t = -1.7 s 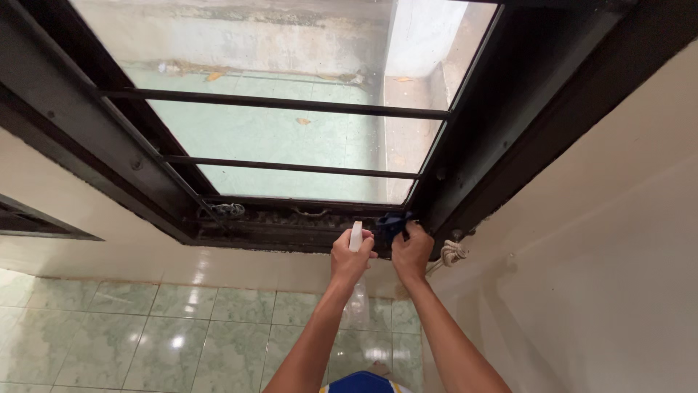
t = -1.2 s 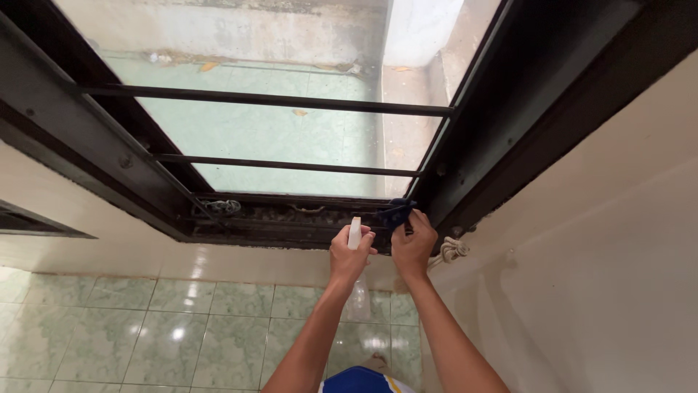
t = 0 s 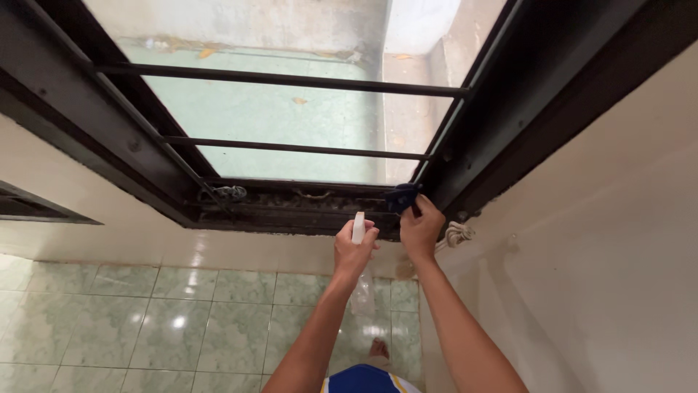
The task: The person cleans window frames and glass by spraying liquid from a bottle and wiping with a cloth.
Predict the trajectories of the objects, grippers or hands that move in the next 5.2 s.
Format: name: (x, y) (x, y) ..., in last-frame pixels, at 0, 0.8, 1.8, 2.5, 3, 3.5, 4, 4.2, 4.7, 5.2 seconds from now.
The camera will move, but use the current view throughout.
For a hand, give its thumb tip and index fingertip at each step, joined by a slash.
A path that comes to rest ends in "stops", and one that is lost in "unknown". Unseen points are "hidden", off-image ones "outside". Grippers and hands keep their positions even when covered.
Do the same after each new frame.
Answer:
clear spray bottle with white nozzle: (358, 233) (349, 239) (359, 230) (386, 232) (403, 240) (425, 231) (419, 230) (414, 231) (401, 235) (381, 234)
dark blue cloth: (404, 199) (401, 196) (403, 198) (426, 240) (438, 254) (447, 262) (443, 263) (438, 262) (429, 252) (414, 210)
left hand: (375, 228)/(372, 225) (365, 236)/(362, 233) (376, 226)/(372, 223) (407, 230)/(402, 225) (420, 240)/(412, 233) (438, 236)/(432, 232) (437, 232)/(426, 238) (434, 232)/(422, 239) (420, 235)/(411, 244) (399, 234)/(397, 235)
right hand: (407, 200)/(405, 194) (403, 195)/(401, 192) (409, 203)/(408, 192) (449, 245)/(428, 225) (449, 250)/(440, 244) (454, 258)/(446, 253) (449, 258)/(438, 253) (445, 257)/(434, 252) (432, 254)/(432, 238) (418, 232)/(422, 200)

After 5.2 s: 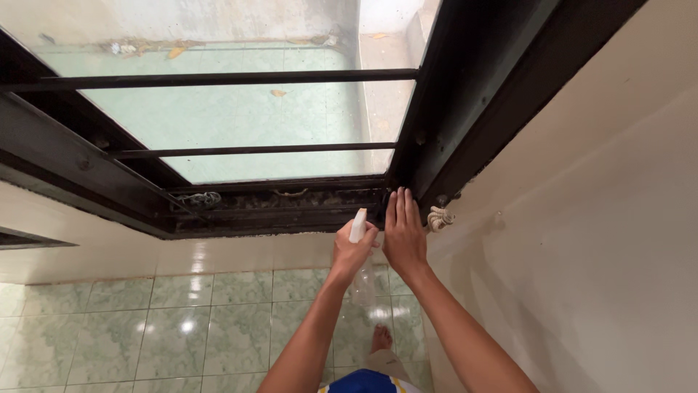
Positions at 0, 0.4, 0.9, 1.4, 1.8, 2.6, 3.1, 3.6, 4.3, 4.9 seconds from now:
clear spray bottle with white nozzle: (357, 230) (356, 230) (348, 238) (354, 240) (355, 247) (349, 251) (353, 245) (341, 248) (328, 246) (286, 249)
dark blue cloth: (388, 203) (388, 207) (391, 205) (385, 208) (380, 211) (381, 212) (390, 208) (380, 211) (378, 228) (323, 238)
left hand: (375, 229)/(374, 230) (374, 227)/(372, 228) (366, 236)/(364, 237) (371, 239)/(369, 240) (372, 246)/(371, 246) (365, 248)/(362, 246) (370, 242)/(369, 240) (356, 245)/(354, 243) (349, 239)/(347, 237) (303, 251)/(303, 240)
right hand: (394, 225)/(396, 191) (401, 214)/(401, 198) (404, 212)/(401, 205) (395, 207)/(390, 206) (393, 210)/(389, 209) (388, 210)/(382, 203) (406, 215)/(404, 203) (392, 212)/(389, 200) (391, 239)/(383, 231) (334, 231)/(323, 228)

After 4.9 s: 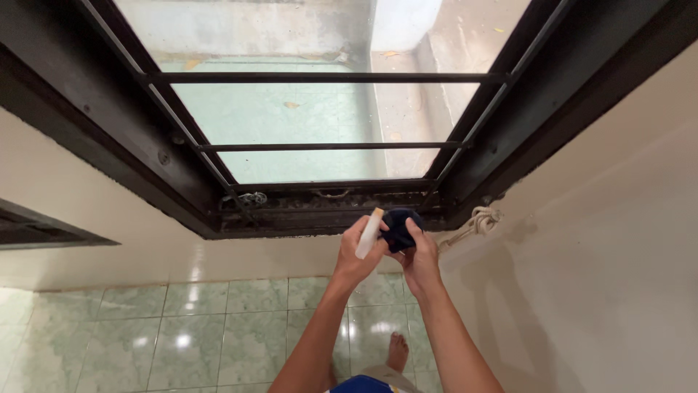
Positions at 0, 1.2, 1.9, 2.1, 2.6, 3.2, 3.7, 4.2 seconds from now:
clear spray bottle with white nozzle: (368, 238) (410, 221) (411, 223) (411, 224) (417, 227) (400, 235) (390, 246) (393, 244)
dark blue cloth: (399, 229) (441, 230) (446, 235) (445, 234) (451, 236) (426, 217) (417, 216) (419, 213)
left hand: (385, 239)/(383, 229) (424, 217)/(417, 223) (426, 220)/(422, 228) (425, 223)/(422, 227) (432, 223)/(424, 230) (414, 234)/(410, 232) (404, 246)/(401, 247) (407, 245)/(404, 246)
right hand: (413, 222)/(397, 220) (450, 229)/(442, 226) (454, 234)/(448, 231) (452, 232)/(447, 228) (458, 234)/(457, 227) (435, 218)/(425, 211) (423, 217)/(427, 215) (426, 214)/(428, 212)

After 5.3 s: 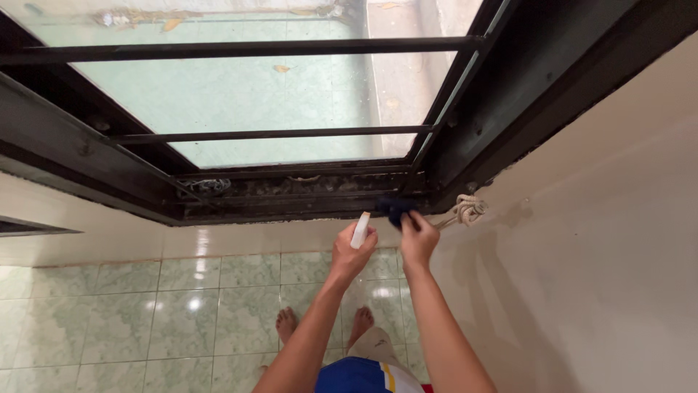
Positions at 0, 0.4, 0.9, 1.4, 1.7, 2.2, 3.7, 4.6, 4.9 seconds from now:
clear spray bottle with white nozzle: (360, 235) (370, 226) (378, 217) (353, 222) (342, 223) (331, 222) (342, 221) (261, 228) (259, 231)
dark blue cloth: (396, 211) (425, 228) (414, 231) (399, 225) (387, 207) (364, 194) (371, 188) (332, 198) (324, 200)
left hand: (375, 234)/(372, 232) (383, 224)/(379, 220) (388, 219)/(384, 217) (360, 223)/(358, 224) (350, 223)/(348, 224) (342, 222)/(341, 220) (355, 215)/(347, 223) (271, 219)/(268, 234) (270, 228)/(272, 231)
right hand: (406, 215)/(411, 211) (443, 228)/(432, 214) (414, 231)/(417, 220) (399, 223)/(398, 215) (386, 212)/(388, 200) (359, 213)/(360, 186) (375, 204)/(373, 190) (335, 204)/(335, 192) (328, 200)/(326, 192)

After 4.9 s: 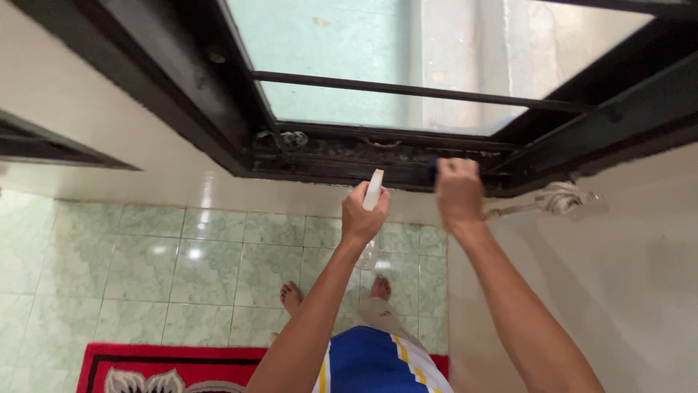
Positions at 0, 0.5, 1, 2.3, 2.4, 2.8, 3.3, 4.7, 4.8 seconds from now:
clear spray bottle with white nozzle: (372, 194) (366, 189) (309, 186) (230, 196) (225, 198) (204, 200) (215, 189) (199, 166) (203, 166)
dark blue cloth: (437, 170) (453, 164) (361, 164) (258, 150) (250, 156) (279, 161) (245, 163) (279, 191) (281, 187)
left hand: (386, 192)/(384, 195) (380, 185)/(379, 187) (324, 180)/(324, 182) (245, 190)/(246, 191) (241, 193)/(242, 194) (218, 194)/(220, 193) (230, 183)/(234, 184) (223, 158)/(216, 168) (226, 161)/(220, 169)
right hand: (443, 170)/(441, 162) (458, 176)/(455, 164) (381, 170)/(373, 157) (267, 158)/(268, 157) (255, 158)/(256, 157) (279, 165)/(280, 157) (249, 167)/(250, 156) (295, 184)/(298, 176) (299, 178)/(301, 169)

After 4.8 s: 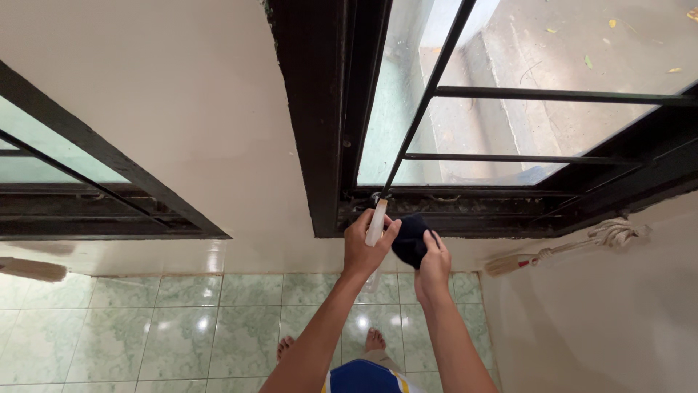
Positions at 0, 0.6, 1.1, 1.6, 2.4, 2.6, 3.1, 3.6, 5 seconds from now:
clear spray bottle with white nozzle: (375, 227) (374, 229) (355, 237) (341, 242) (342, 246) (339, 251) (328, 248) (317, 248) (319, 250)
dark blue cloth: (410, 240) (409, 237) (385, 206) (369, 207) (367, 197) (362, 207) (367, 222) (347, 211) (342, 208)
left hand: (397, 221)/(387, 228) (394, 222)/(385, 229) (374, 229)/(368, 234) (359, 234)/(356, 239) (358, 241)/(356, 244) (354, 247)/(353, 249) (344, 242)/(343, 245) (331, 242)/(332, 245) (333, 246)/(334, 244)
right hand: (430, 231)/(423, 224) (412, 239)/(414, 227) (399, 216)/(387, 194) (377, 202)/(380, 199) (375, 197)/(375, 197) (369, 207)/(372, 203) (378, 231)/(377, 214) (356, 217)/(355, 209) (351, 222)/(346, 205)

